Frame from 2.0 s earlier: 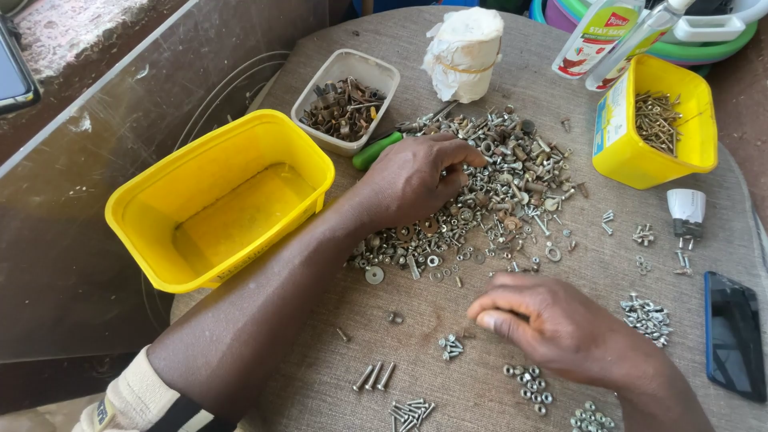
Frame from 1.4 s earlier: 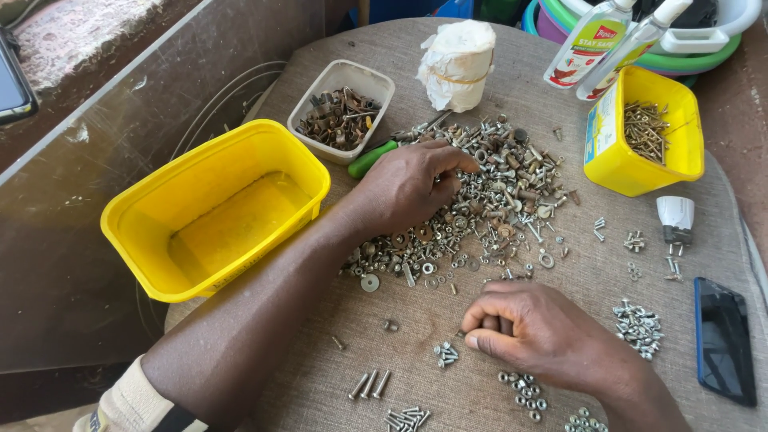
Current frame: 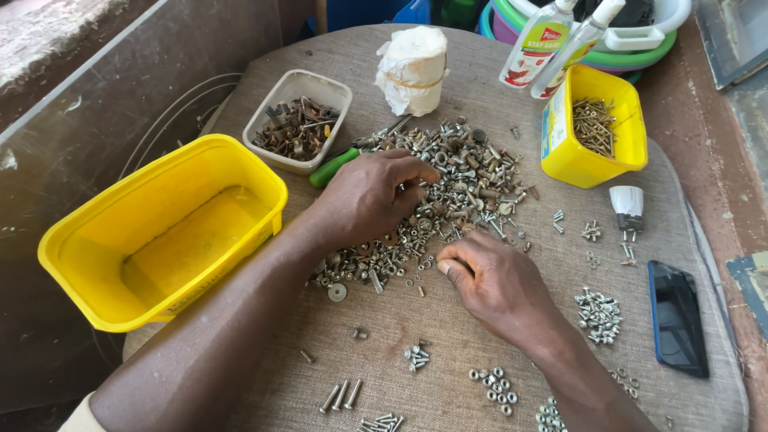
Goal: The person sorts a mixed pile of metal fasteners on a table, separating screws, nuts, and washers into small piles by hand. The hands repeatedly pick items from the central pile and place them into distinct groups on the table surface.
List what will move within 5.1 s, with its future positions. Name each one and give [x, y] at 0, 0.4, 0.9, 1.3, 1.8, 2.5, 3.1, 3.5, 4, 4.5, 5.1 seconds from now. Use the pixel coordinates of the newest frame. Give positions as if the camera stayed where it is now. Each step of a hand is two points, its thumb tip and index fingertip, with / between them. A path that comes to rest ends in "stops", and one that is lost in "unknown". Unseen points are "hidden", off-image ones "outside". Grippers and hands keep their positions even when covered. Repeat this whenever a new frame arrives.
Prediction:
large metal ring washer: [510, 251] [510, 251] [510, 251] [510, 251] [510, 251] [510, 251] [510, 253] [506, 258] [505, 268] [503, 268] [530, 287]
small dark washer: hidden hidden hidden [629, 237] [605, 280] hidden hidden hidden hidden hidden hidden
left hand: [422, 188]/[434, 179] [422, 183]/[435, 176] [415, 192]/[427, 179] [414, 188]/[427, 174] [413, 195]/[424, 180] [417, 187]/[432, 173] [416, 191]/[431, 176] [412, 190]/[430, 177] [408, 189]/[425, 178] stops
right hand: [450, 261]/[442, 260] [453, 268]/[441, 261] [459, 262]/[458, 265] [639, 243]/[631, 231] [622, 277]/[605, 278] [611, 291]/[604, 280] [522, 255]/[507, 242] [510, 265]/[506, 248] [511, 274]/[506, 263] [511, 276]/[505, 264] [542, 290]/[527, 278]

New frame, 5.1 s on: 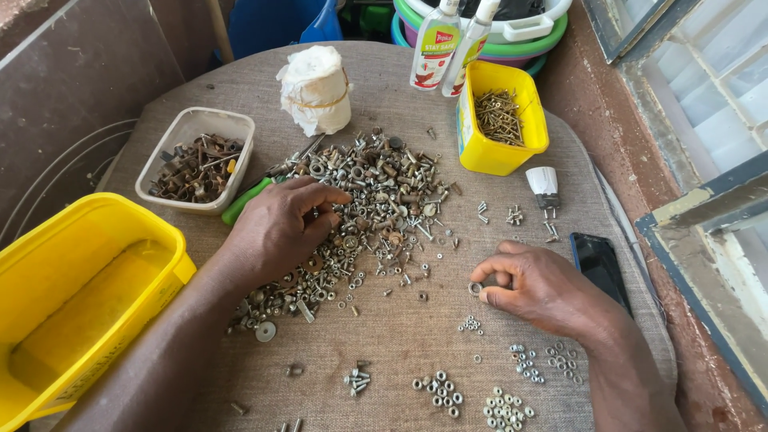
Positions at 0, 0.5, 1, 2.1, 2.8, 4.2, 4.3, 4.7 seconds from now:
small silver nut: [425, 270] [425, 270] [425, 272] hidden hidden hidden [501, 350] hidden
left hand: [334, 213]/[348, 199] [334, 215]/[347, 197] [336, 212]/[348, 197] [355, 247]/[354, 253] [357, 248]/[355, 246] [354, 241]/[353, 246] [354, 241]/[354, 244] [353, 239]/[355, 236]
right hand: [488, 288]/[473, 279] [467, 267]/[458, 260] [429, 262]/[426, 262] [476, 280]/[473, 292] [472, 297]/[466, 311] [508, 342]/[517, 350] [509, 351]/[515, 360] [466, 288]/[461, 281]

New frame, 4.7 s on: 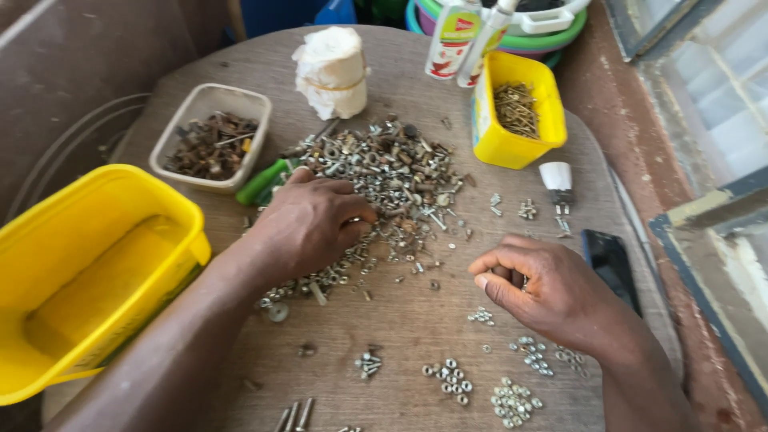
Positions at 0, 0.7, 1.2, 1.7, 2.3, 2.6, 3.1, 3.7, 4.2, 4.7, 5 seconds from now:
left hand: [367, 228]/[368, 225] [365, 226]/[362, 227] [368, 254]/[374, 264] [374, 250]/[366, 256] [385, 270]/[388, 268] [382, 257]/[382, 260] [385, 270]/[395, 271] [407, 283]/[409, 276] [394, 260]/[404, 255] [413, 278]/[414, 273] [415, 272]/[411, 267]
right hand: [480, 283]/[475, 276] [397, 263]/[401, 260] [424, 255]/[432, 262] [423, 263]/[434, 267] [456, 291]/[469, 299] [476, 327]/[492, 339] [470, 286]/[470, 287] [417, 289]/[421, 279] [478, 302]/[483, 308] [447, 289]/[441, 274] [421, 295]/[420, 274]

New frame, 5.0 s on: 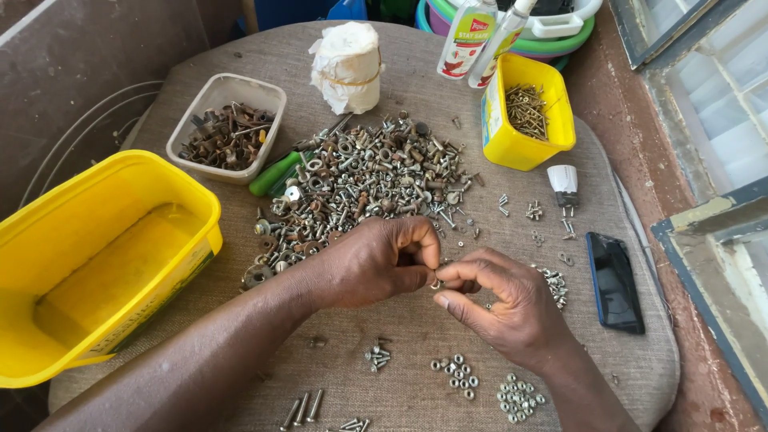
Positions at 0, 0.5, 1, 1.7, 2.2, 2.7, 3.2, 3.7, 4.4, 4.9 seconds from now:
silver hex nut: hidden hidden hidden [368, 281] [431, 280] [539, 362] hidden hidden hidden hidden
left hand: [432, 277]/[430, 272] [409, 250]/[424, 237] [391, 218]/[400, 213] [375, 206]/[384, 194] [370, 214]/[384, 196] [367, 215]/[380, 203] [376, 212]/[387, 197] [376, 203]/[392, 195] [373, 209]/[392, 200] [384, 231]/[390, 222]
right hand: [438, 300]/[437, 279] [517, 279]/[514, 266] [596, 362]/[582, 345] [381, 279]/[371, 277] [436, 277]/[425, 275] [544, 372]/[534, 355] [555, 338]/[546, 326] [399, 303]/[395, 284] [405, 295]/[406, 296] [470, 288]/[467, 287]

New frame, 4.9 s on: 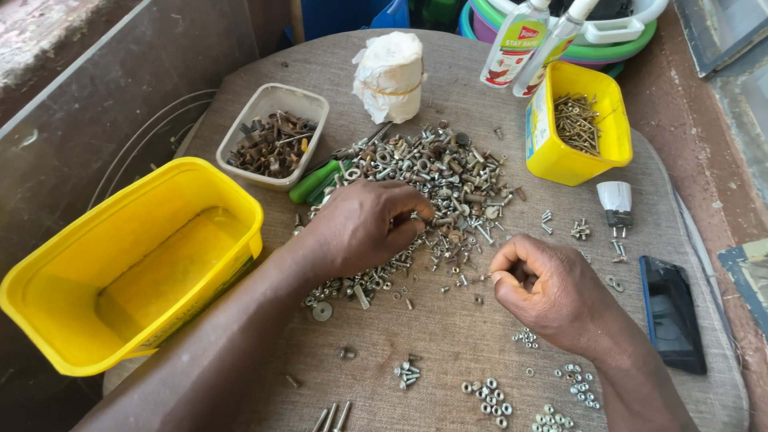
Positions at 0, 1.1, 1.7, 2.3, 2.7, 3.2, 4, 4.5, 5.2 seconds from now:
large metal ring washer: [541, 299] [541, 299] [541, 299] [541, 299] [541, 299] [541, 299] [512, 286] [501, 285] [501, 285]
short silver screw: hidden [450, 257] [582, 306] hidden hidden hidden hidden hidden hidden
left hand: [420, 223]/[426, 214] [450, 255]/[440, 248] [428, 233]/[451, 215] [426, 235]/[442, 214] [428, 239]/[442, 214] [433, 237]/[448, 217] [440, 273]/[446, 279] [465, 292]/[481, 289] [426, 239]/[446, 237]
right hand: [505, 285]/[502, 285] [455, 254]/[451, 249] [590, 308]/[586, 314] [569, 301]/[554, 299] [560, 312]/[550, 306] [524, 307]/[516, 290] [514, 289]/[504, 271] [519, 292]/[503, 273] [523, 288]/[502, 267]

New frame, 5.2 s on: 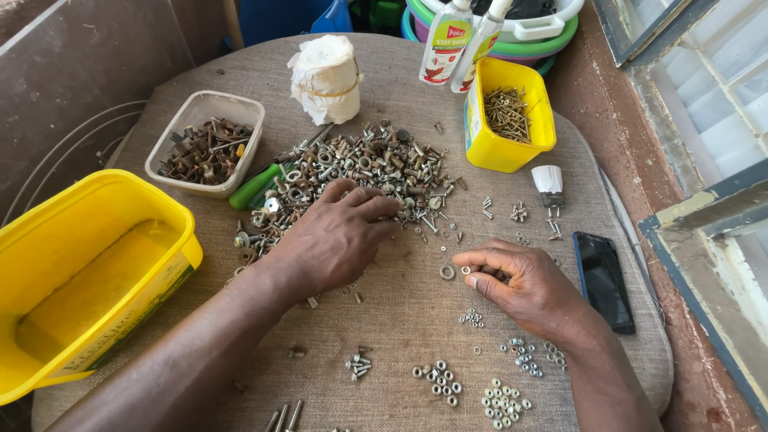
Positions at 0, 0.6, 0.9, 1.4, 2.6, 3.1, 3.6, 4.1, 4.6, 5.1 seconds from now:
large metal ring washer: [446, 272] [446, 272] [446, 272] [446, 272] [472, 274] stops
small metal screw: hidden hidden hidden hidden hidden [440, 231] [510, 226] [562, 202] [523, 224] hidden
left hand: [374, 235]/[396, 232] [369, 216]/[387, 202] [369, 220]/[385, 201] [364, 216]/[386, 198] [363, 209]/[385, 190] [362, 211]/[378, 197] [362, 208]/[376, 193] [358, 211]/[370, 193] [361, 210]/[372, 191] [362, 202]/[380, 185]
right hand: [471, 274]/[451, 256] [492, 252]/[479, 249] [543, 253]/[535, 238] [578, 343]/[557, 311] [469, 287]/[469, 276] [449, 232]/[442, 231] [518, 211]/[513, 208] [574, 203]/[570, 189] [537, 226]/[520, 215] [495, 223]/[487, 215]

